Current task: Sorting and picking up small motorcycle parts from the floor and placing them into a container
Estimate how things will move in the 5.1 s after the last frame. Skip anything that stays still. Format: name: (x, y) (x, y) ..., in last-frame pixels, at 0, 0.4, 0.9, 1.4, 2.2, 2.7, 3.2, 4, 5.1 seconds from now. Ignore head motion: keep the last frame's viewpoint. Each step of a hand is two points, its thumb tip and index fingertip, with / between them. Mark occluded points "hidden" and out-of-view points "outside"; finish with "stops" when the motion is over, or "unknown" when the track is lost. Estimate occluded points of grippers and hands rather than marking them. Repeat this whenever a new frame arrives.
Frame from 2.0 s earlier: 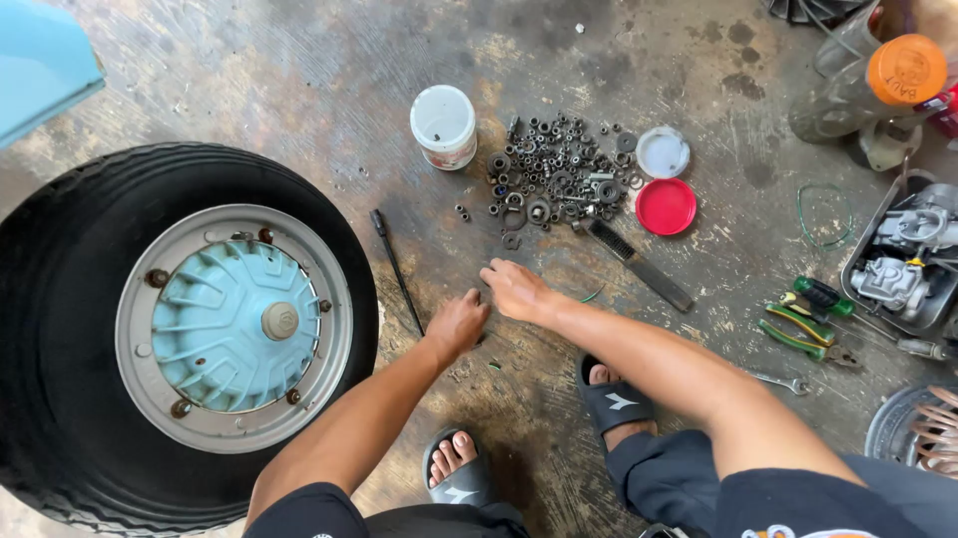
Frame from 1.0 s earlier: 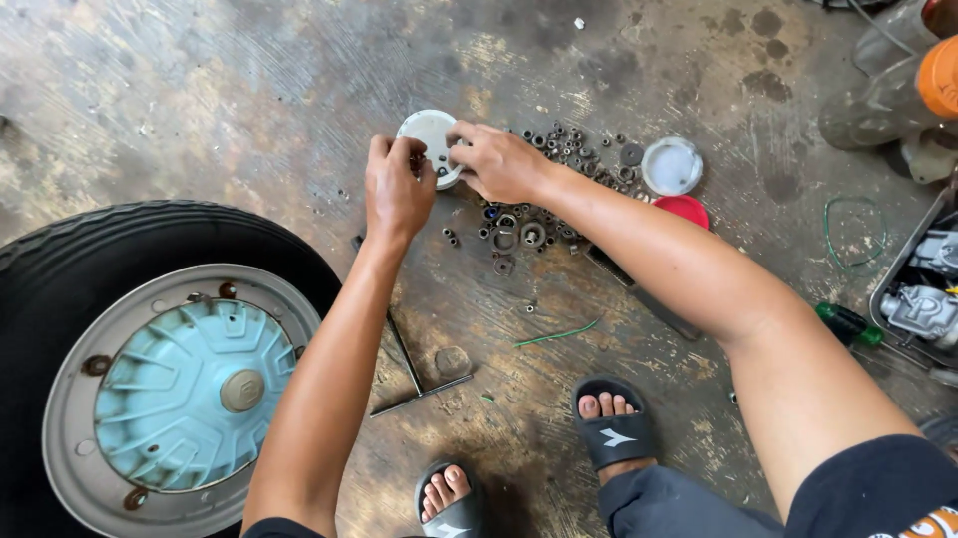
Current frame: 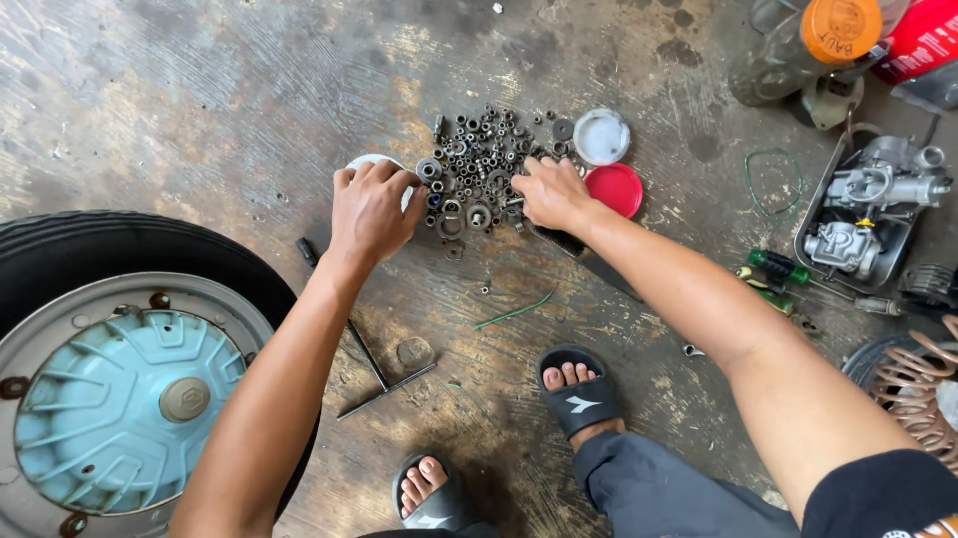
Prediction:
white plastic container: (383, 179) (383, 179) (383, 179) (383, 179) (383, 179) (366, 166) (375, 165) (369, 173) (369, 173)
wire brush: (587, 260) (587, 260) (596, 256) (665, 250) stops
silver bolt: (516, 200) (506, 244) (493, 301) stops
left hand: (422, 190)/(415, 185) (398, 190)/(391, 183) (397, 201)/(390, 194) (434, 196)/(429, 191) (419, 227)/(387, 149) (386, 203)/(352, 134) (393, 201)/(366, 130) (426, 244)/(402, 221) (452, 234)/(441, 201)
right hand: (527, 201)/(524, 193) (511, 299)/(498, 278) (603, 266)/(614, 234) (654, 294)/(686, 274) (487, 153)/(488, 112) (414, 199)/(429, 159) (465, 224)/(459, 205) (480, 160)/(462, 138) (495, 192)/(496, 160)

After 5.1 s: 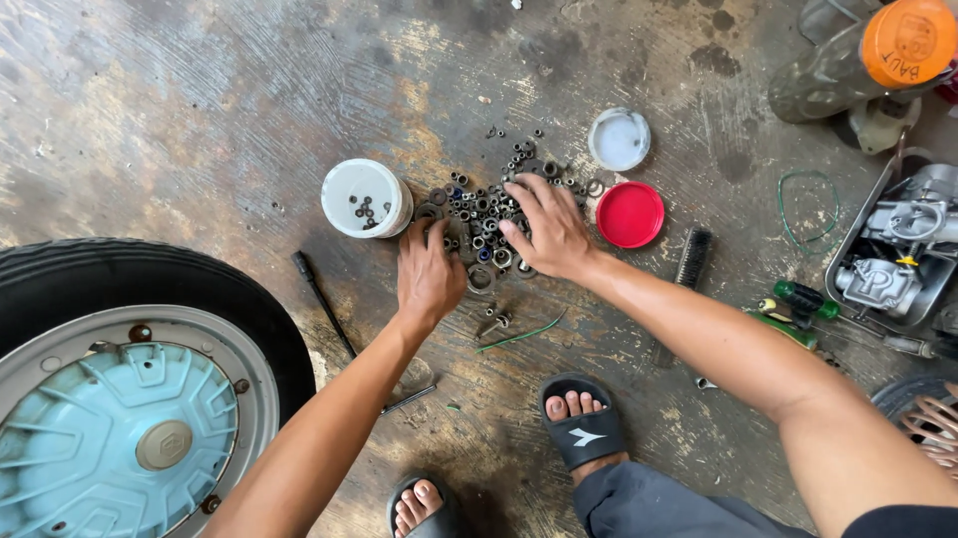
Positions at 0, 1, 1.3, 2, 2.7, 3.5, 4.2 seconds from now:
white plastic container: (367, 199) (367, 199) (367, 199) (385, 182) (403, 169) (399, 267) (395, 288)
thin metal washers: (594, 188) (594, 187) (596, 192) (421, 169) (404, 193) hidden hidden
left hand: (456, 259)/(446, 223) (447, 259)/(439, 228) (446, 260)/(442, 234) (415, 205)/(344, 137) (430, 198)/(361, 119) (416, 303)/(381, 206) (402, 327)/(382, 235)
right hand: (505, 222)/(508, 184) (598, 186)/(594, 178) (599, 193)/(601, 184) (428, 168)/(441, 162) (545, 238)/(530, 190) (501, 273)/(487, 211) (495, 260)/(474, 226)

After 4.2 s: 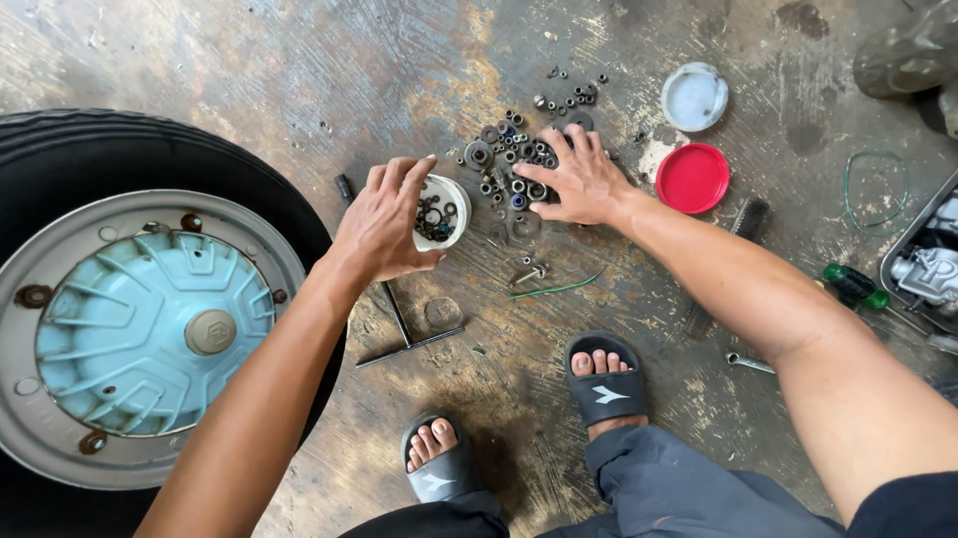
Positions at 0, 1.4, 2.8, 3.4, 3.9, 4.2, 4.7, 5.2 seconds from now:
white plastic container: (437, 212) (443, 215) (434, 223) (402, 146) (439, 98) (431, 107) stops
handful of dark nuts and washers: (548, 158) (557, 154) (443, 231) (401, 150) (439, 103) (434, 111) stops
left hand: (439, 253)/(431, 155) (447, 259)/(434, 167) (456, 272)/(424, 182) (425, 181)/(370, 105) (463, 137)/(411, 57) (463, 119)/(401, 46) (453, 157)/(455, 154) (450, 200)/(453, 195)
right hand: (536, 206)/(520, 167) (542, 167)/(545, 158) (443, 237)/(441, 232) (464, 141)/(480, 119) (515, 163)/(515, 153) (567, 78)/(544, 57) (544, 134)/(522, 120) (489, 171)/(462, 166)

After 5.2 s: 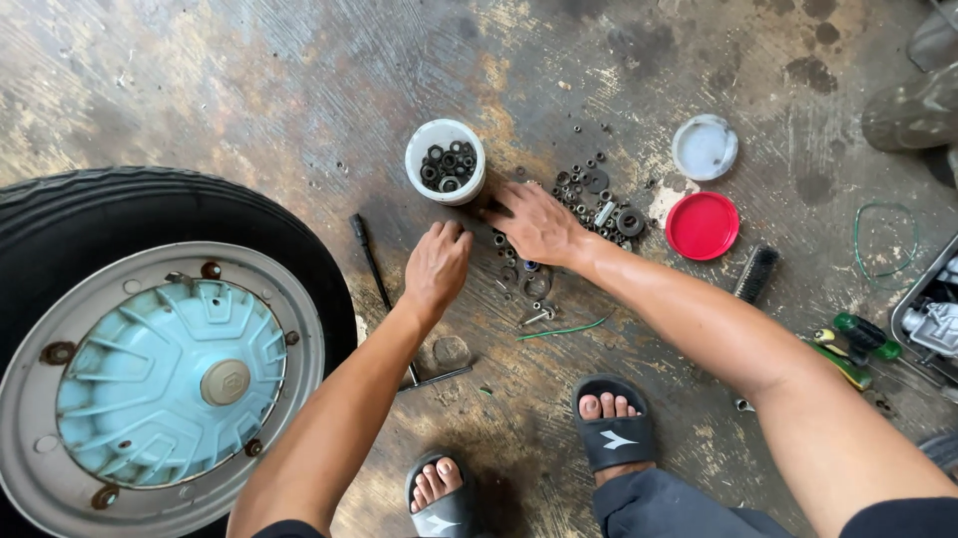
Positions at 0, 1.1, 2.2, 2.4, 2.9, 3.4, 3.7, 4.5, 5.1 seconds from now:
small steel nut: hidden (557, 173) (583, 162) (590, 159) (589, 159) (611, 155) (608, 160) (502, 251) (280, 318)
left hand: (463, 244)/(466, 238) (491, 232)/(497, 222) (496, 239)/(501, 236) (493, 240)/(499, 236) (489, 245)/(491, 243) (486, 244)/(490, 238) (449, 166)/(439, 149) (374, 189)/(372, 160) (208, 262)/(203, 242)
right hand: (502, 218)/(476, 214) (552, 178)/(552, 173) (591, 168)/(582, 158) (599, 164)/(590, 150) (594, 169)/(589, 148) (616, 168)/(611, 149) (613, 171)/(609, 156) (518, 259)/(507, 250) (298, 327)/(286, 317)

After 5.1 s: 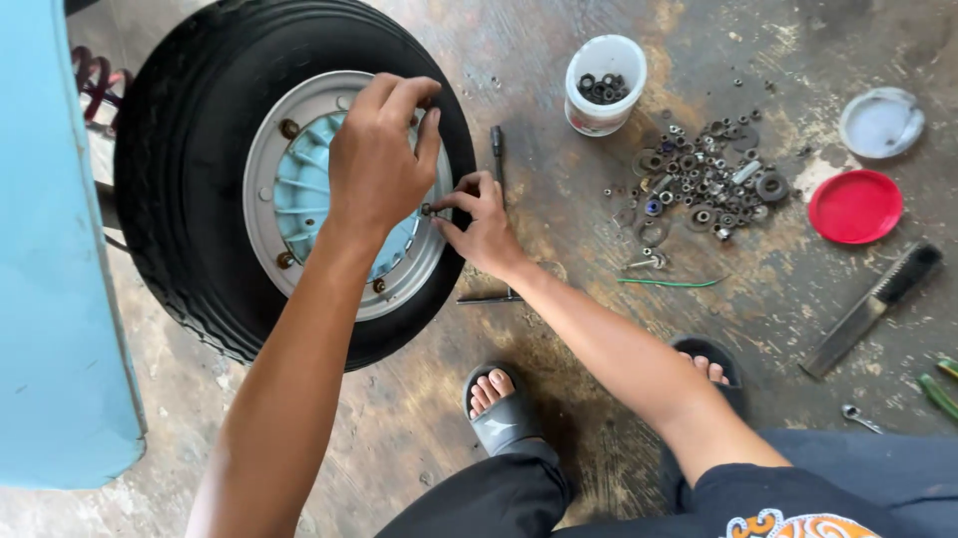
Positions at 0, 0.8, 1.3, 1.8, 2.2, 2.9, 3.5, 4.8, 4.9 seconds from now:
white plastic container: (605, 85) (605, 85) (605, 85) (605, 85) (605, 85) (605, 85) (646, 80) (655, 123) (655, 123)
handful of dark nuts and washers: (602, 90) (602, 90) (602, 90) (602, 90) (602, 90) (602, 90) (643, 85) (657, 128) (657, 128)
small steel nut: (428, 211) (436, 198) (637, 68) hidden hidden hidden hidden hidden hidden
large dark ring washer: (653, 232) (653, 232) (653, 232) (653, 232) (653, 232) (653, 232) (653, 232) (695, 188) (704, 140)
left hand: (429, 114)/(435, 93) (434, 114)/(440, 86) (565, 112)/(565, 94) (607, 194)/(606, 200) (612, 209)/(617, 203) (608, 197)/(606, 196) (660, 126)/(633, 33) (636, 228)/(650, 220) (626, 228)/(641, 224)
right hand: (439, 224)/(434, 211) (439, 207)/(445, 197) (640, 70)/(645, 66) (770, 181)/(775, 129) (747, 227)/(802, 162) (676, 218)/(692, 146) (651, 203)/(649, 149) (694, 190)/(700, 183) (701, 145)/(705, 135)

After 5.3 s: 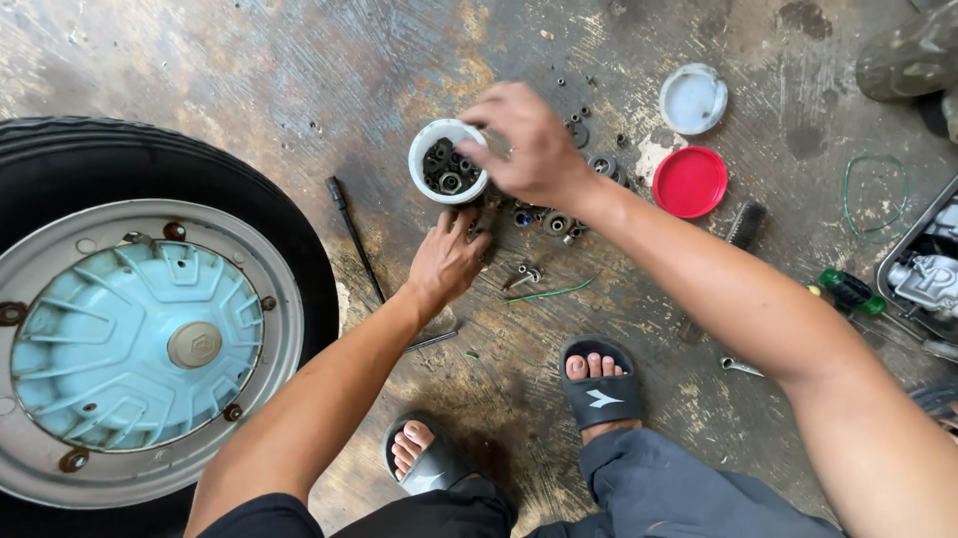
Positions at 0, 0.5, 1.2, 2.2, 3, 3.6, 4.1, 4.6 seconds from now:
nut with blue insert: (522, 218) (522, 218) (522, 218) hidden hidden (418, 226) (427, 231) (427, 231)
small metal fastener: hidden hidden hidden hidden hidden hidden (505, 232) (476, 260)
left hand: (478, 252)/(484, 233) (480, 242)/(485, 240) (475, 189)/(486, 183) (508, 220)/(518, 200) (504, 222)/(506, 220) (422, 238)/(416, 231) (484, 253)/(490, 234) (473, 268)/(475, 254)
right hand: (461, 143)/(464, 123) (515, 230)/(512, 167) (530, 210)/(527, 182) (509, 161)/(513, 156) (508, 162)/(513, 151) (513, 157)/(522, 151) (510, 232)/(514, 222) (486, 266)/(479, 258)

